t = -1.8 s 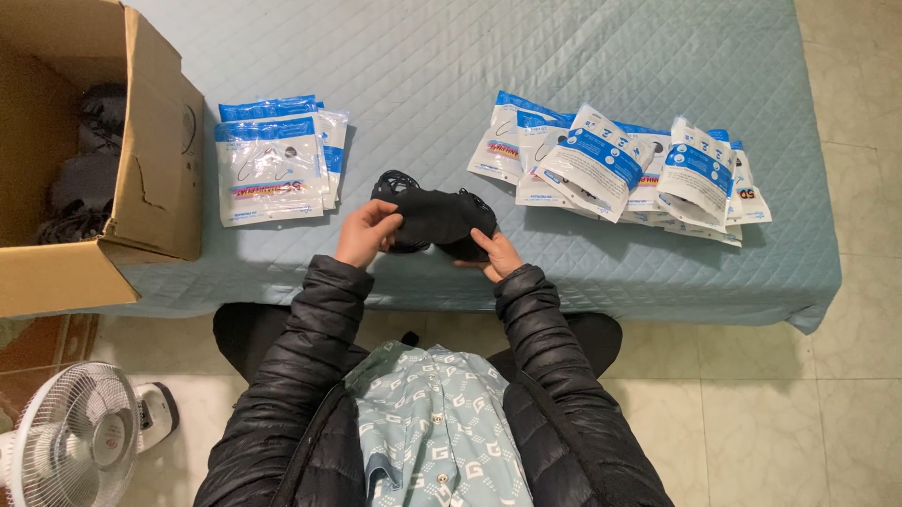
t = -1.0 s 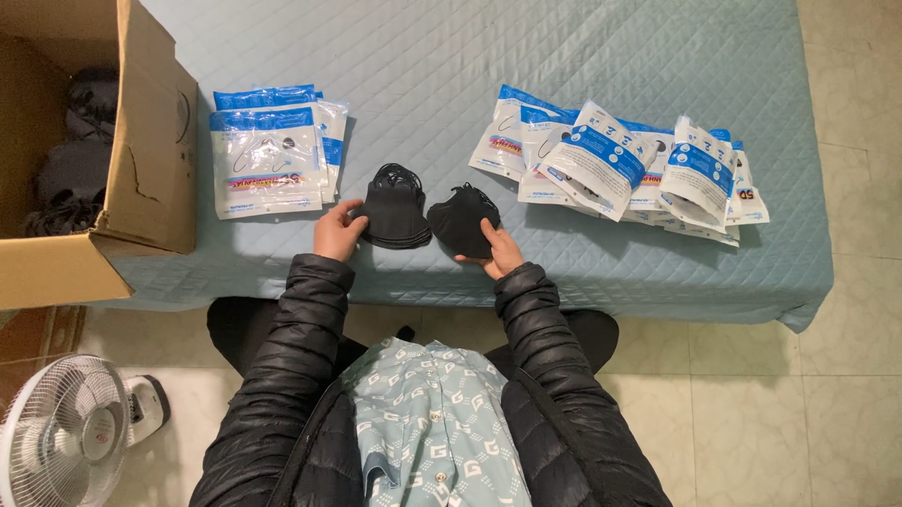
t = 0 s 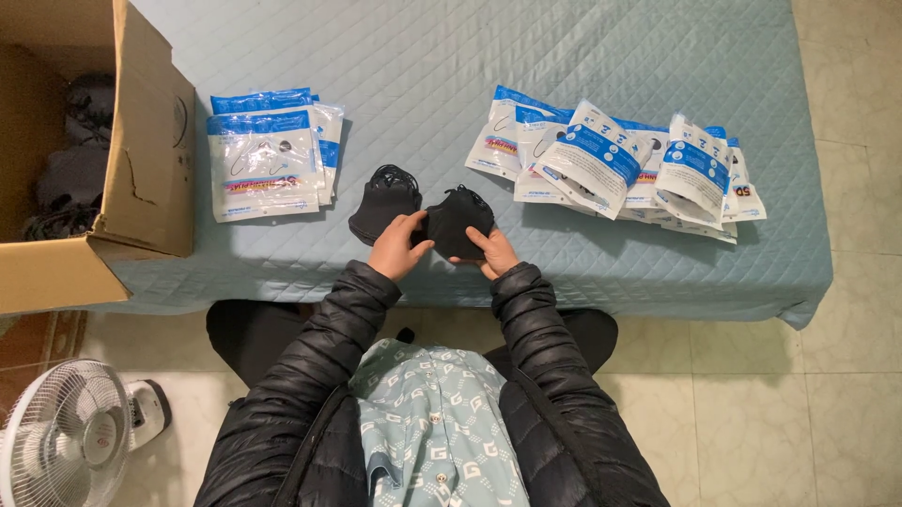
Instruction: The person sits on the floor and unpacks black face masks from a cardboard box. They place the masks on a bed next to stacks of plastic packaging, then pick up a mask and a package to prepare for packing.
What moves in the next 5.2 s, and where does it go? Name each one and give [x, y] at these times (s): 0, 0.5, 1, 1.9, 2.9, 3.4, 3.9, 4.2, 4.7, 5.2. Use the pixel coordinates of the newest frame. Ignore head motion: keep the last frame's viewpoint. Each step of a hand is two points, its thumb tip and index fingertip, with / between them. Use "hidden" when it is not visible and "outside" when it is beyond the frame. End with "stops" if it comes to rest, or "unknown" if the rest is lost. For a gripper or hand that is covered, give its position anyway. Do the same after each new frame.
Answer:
left hand: [431, 242]/[425, 212] [430, 238]/[425, 221] [432, 237]/[433, 229] [434, 237]/[430, 239] [362, 222]/[361, 203] [408, 224]/[407, 208] [428, 233]/[423, 218] [418, 227]/[418, 212] [354, 219]/[352, 207] [363, 218]/[355, 199]
right hand: [464, 225]/[459, 216] [459, 230]/[457, 215] [460, 228]/[459, 215] [467, 222]/[460, 222] [479, 219]/[467, 216] [468, 225]/[466, 216] [463, 225]/[464, 211] [471, 222]/[465, 218] [495, 212]/[473, 215] [477, 219]/[466, 220]

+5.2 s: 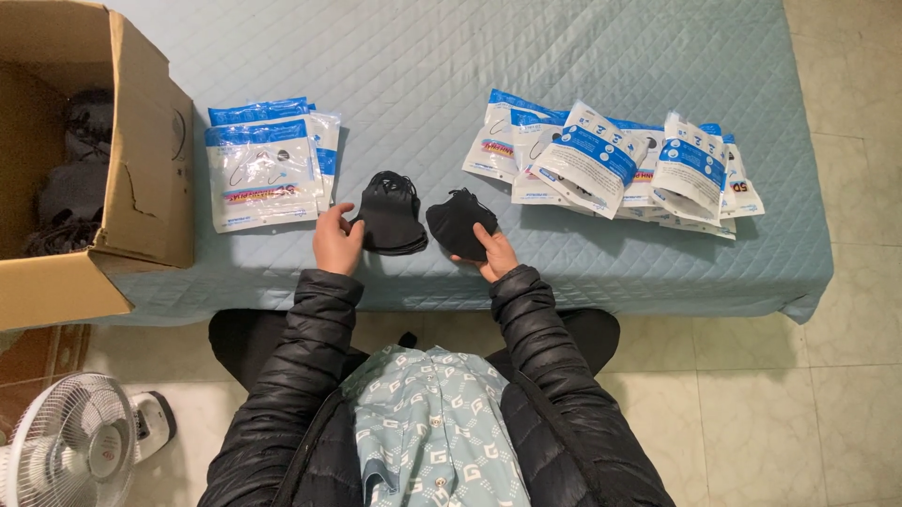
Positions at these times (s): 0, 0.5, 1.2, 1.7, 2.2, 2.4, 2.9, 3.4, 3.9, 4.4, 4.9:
left hand: [360, 223]/[351, 205] [428, 238]/[418, 214] [374, 211]/[368, 192] [355, 229]/[346, 208] [436, 242]/[435, 213] [434, 238]/[431, 212] [435, 242]/[430, 218] [432, 239]/[431, 214] [358, 210]/[356, 195] [366, 220]/[355, 200] [421, 230]/[416, 213]

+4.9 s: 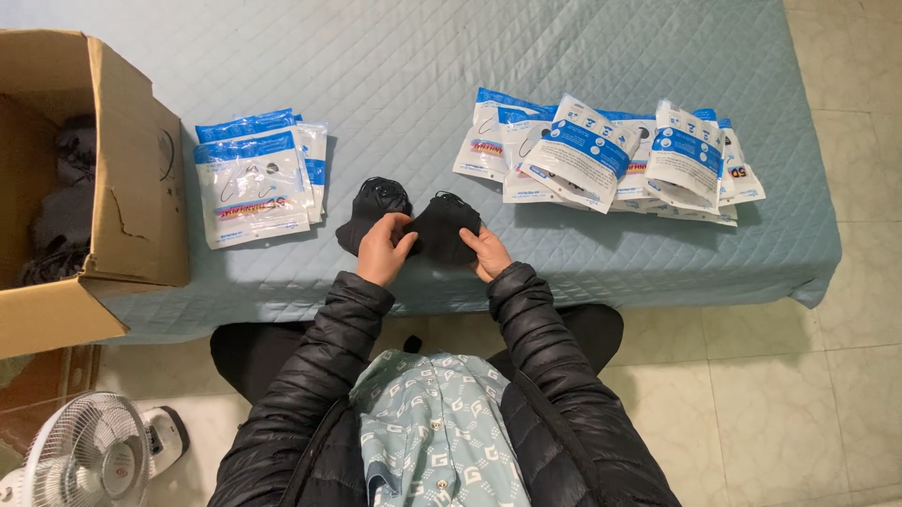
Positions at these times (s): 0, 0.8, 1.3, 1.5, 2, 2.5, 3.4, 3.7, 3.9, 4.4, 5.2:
left hand: [414, 234]/[408, 217] [347, 217]/[344, 201] [351, 228]/[341, 210] [391, 224]/[387, 209] [422, 234]/[418, 225] [368, 215]/[364, 206] [409, 235]/[404, 219] [420, 241]/[419, 226] [407, 236]/[409, 226] [347, 234]/[344, 217] [419, 240]/[413, 221]
right hand: [459, 227]/[455, 216] [462, 226]/[457, 218] [462, 226]/[457, 217] [460, 227]/[455, 217] [461, 227]/[458, 216] [466, 224]/[460, 219] [463, 226]/[461, 216] [459, 227]/[459, 217] [464, 226]/[460, 220] [476, 218]/[461, 217] [460, 230]/[459, 218]

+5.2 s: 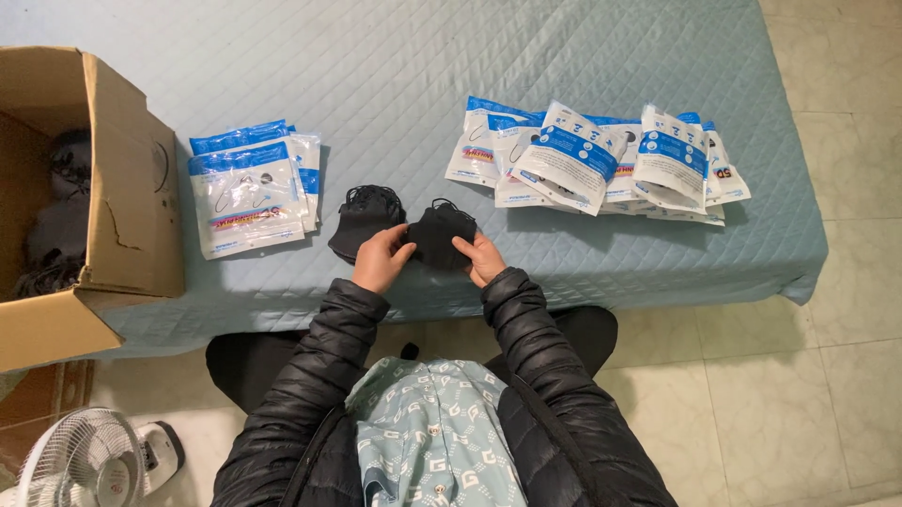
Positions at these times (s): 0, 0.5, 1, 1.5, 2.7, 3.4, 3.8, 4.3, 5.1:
stack of black face masks: [366, 221] [366, 221] [366, 221] [366, 221] [366, 221] [356, 239] [346, 241] [306, 270] [229, 331]
left hand: [413, 245]/[406, 226] [383, 230]/[385, 218] [340, 241]/[335, 228] [406, 237]/[400, 215] [341, 246]/[336, 232] [376, 247]/[354, 234] [370, 258]/[353, 226] [332, 247]/[311, 233] [298, 322]/[289, 293]
right hand: [453, 234]/[452, 222] [455, 228]/[450, 227] [461, 225]/[452, 227] [455, 226]/[449, 227] [459, 230]/[460, 219] [386, 247]/[407, 215] [389, 251]/[395, 210] [360, 254]/[372, 214] [262, 236]/[255, 217]

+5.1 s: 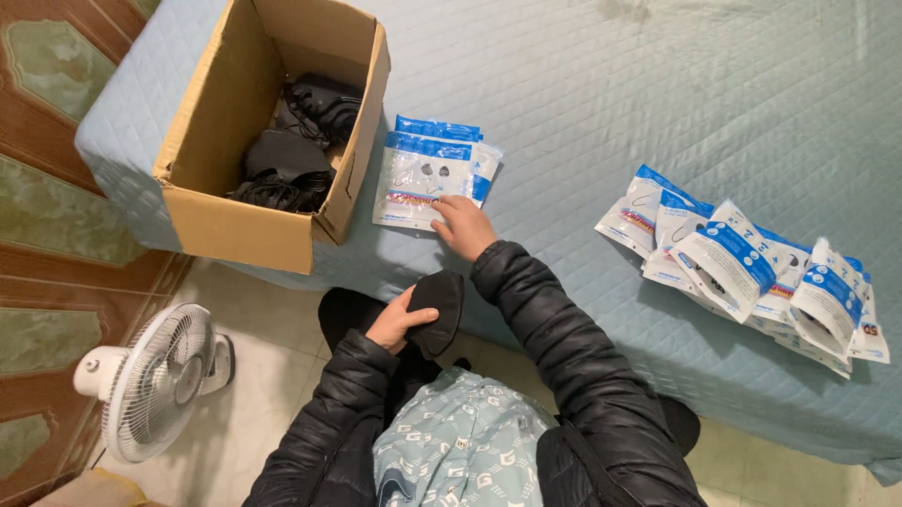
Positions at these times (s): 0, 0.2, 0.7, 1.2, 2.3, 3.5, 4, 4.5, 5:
stack of black face masks: [435, 310] [427, 312] [429, 311] [436, 314] [508, 312] hidden hidden hidden hidden
blue and white plastic mask package: [424, 182] [424, 182] [427, 178] [476, 195] [550, 258] [510, 277] [530, 265] [733, 256] [784, 258]
left hand: [441, 314]/[436, 283] [434, 315]/[431, 287] [435, 316]/[430, 286] [441, 317]/[435, 286] [514, 308]/[496, 269] [510, 303]/[508, 289] [523, 329]/[525, 317] [493, 316]/[499, 305] [475, 310]/[480, 300]
right hand: [431, 224]/[432, 205] [424, 225]/[427, 202] [428, 219]/[428, 201] [487, 227]/[485, 230] [525, 294]/[530, 301] [541, 311]/[557, 301] [538, 300]/[545, 295] [752, 301]/[757, 300] [783, 337]/[802, 346]

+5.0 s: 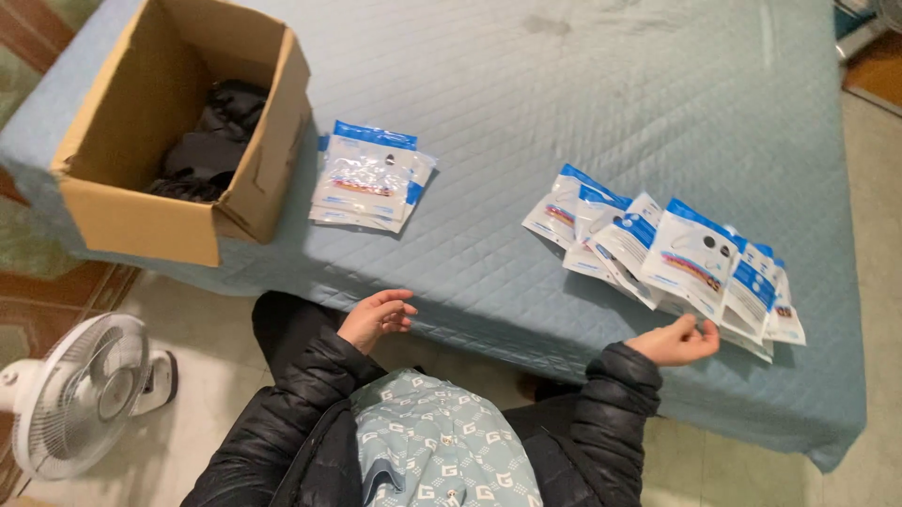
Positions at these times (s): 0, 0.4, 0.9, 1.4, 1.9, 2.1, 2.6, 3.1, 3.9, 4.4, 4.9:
thick bundle of black face masks: [235, 108] [235, 108] [235, 108] [235, 108] [270, 109] [272, 111] [242, 48] [260, 156] [462, 305] [476, 306] [516, 304]
left hand: [403, 304]/[410, 295] [319, 288]/[333, 268] [156, 141]/[172, 130] [239, 131]/[241, 136] [301, 112]/[300, 109] [311, 136]/[309, 112] [236, 55]/[241, 51] [249, 165]/[264, 130] [447, 312]/[436, 238] [474, 293]/[475, 285] [513, 319]/[523, 311]
right hand: [693, 318]/[710, 325] [432, 254]/[443, 235] [405, 240]/[421, 215] [407, 241]/[421, 215] [408, 240]/[420, 216] [407, 238]/[418, 215] [405, 238]/[418, 214] [408, 242]/[427, 217] [477, 297]/[483, 276] [489, 321]/[507, 280] [553, 291]/[505, 289]

